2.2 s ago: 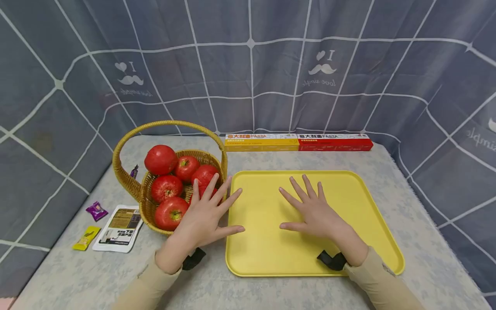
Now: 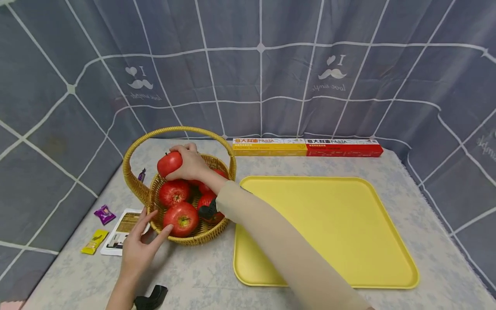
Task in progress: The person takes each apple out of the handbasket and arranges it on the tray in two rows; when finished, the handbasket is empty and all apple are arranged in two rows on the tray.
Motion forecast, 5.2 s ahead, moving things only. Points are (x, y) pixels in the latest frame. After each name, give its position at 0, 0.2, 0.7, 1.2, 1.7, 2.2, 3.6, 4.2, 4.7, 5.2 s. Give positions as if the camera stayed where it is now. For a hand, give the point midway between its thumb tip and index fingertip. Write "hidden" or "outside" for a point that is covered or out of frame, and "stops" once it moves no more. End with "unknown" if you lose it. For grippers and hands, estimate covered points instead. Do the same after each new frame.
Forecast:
red apple: (171, 165) (175, 171) (225, 197) (259, 182) (257, 181) (254, 182) (257, 188) stops
red apple: (211, 208) (211, 208) (211, 208) (211, 208) (211, 208) (211, 208) (211, 208) (211, 208) (210, 209) (254, 180)
right hand: (164, 163) (170, 171) (216, 196) (253, 183) (251, 181) (248, 182) (205, 196) (201, 209) (201, 206) (248, 170)

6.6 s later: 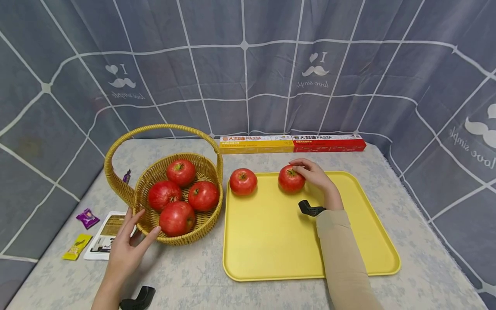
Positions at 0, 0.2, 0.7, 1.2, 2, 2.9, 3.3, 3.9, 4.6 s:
red apple: (203, 195) (203, 195) (203, 195) (203, 195) (200, 200) (200, 204) (200, 200) (262, 150) (331, 158)
right hand: (290, 164) (294, 154) (254, 161) (203, 188) (190, 196) (190, 204) (190, 199) (261, 144) (331, 148)

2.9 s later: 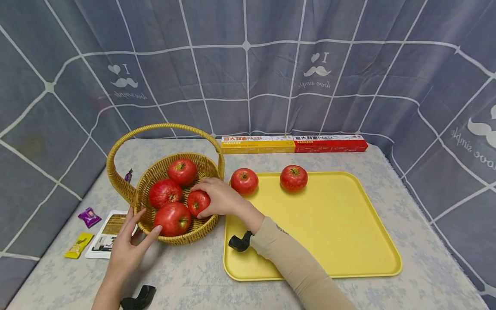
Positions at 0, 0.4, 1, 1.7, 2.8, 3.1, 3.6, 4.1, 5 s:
red apple: (201, 203) (201, 199) (263, 149) (332, 158) (348, 179) stops
right hand: (192, 204) (191, 198) (263, 144) (333, 148) (361, 148) (342, 135) (232, 154) (175, 208) (167, 222)

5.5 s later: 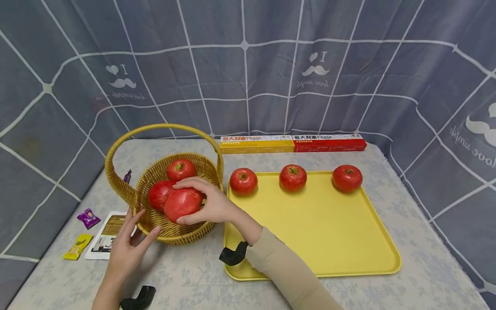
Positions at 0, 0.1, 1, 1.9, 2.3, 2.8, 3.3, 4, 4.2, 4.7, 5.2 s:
red apple: (183, 203) (190, 200) (245, 230) (245, 246) stops
red apple: (162, 195) (162, 195) (162, 195) (162, 195) (162, 195) (162, 195) (162, 195) (166, 209) (166, 210) (162, 198) (220, 186)
right hand: (173, 204) (181, 200) (235, 233) (229, 238) (205, 205) (162, 182) (149, 183) (156, 204) (157, 208) (159, 200) (222, 191)

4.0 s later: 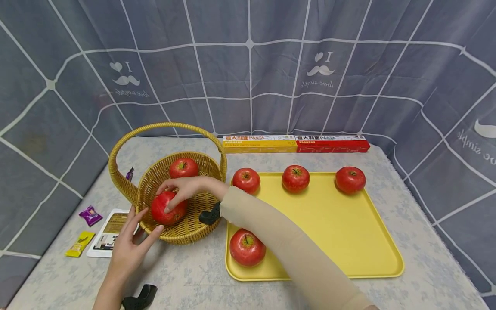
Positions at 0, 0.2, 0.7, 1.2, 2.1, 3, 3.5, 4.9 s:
red apple: (168, 208) (168, 209) (164, 197) (225, 186) (305, 231) (307, 241) stops
right hand: (158, 203) (160, 207) (162, 200) (225, 191) (307, 239) (297, 214) (230, 156) (168, 165)

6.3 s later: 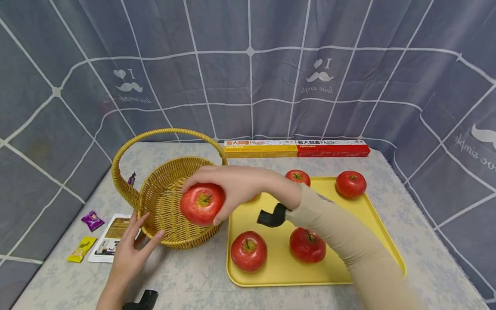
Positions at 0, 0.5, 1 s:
red apple: (203, 204) (321, 196) (372, 225)
right hand: (195, 209) (317, 200) (368, 224)

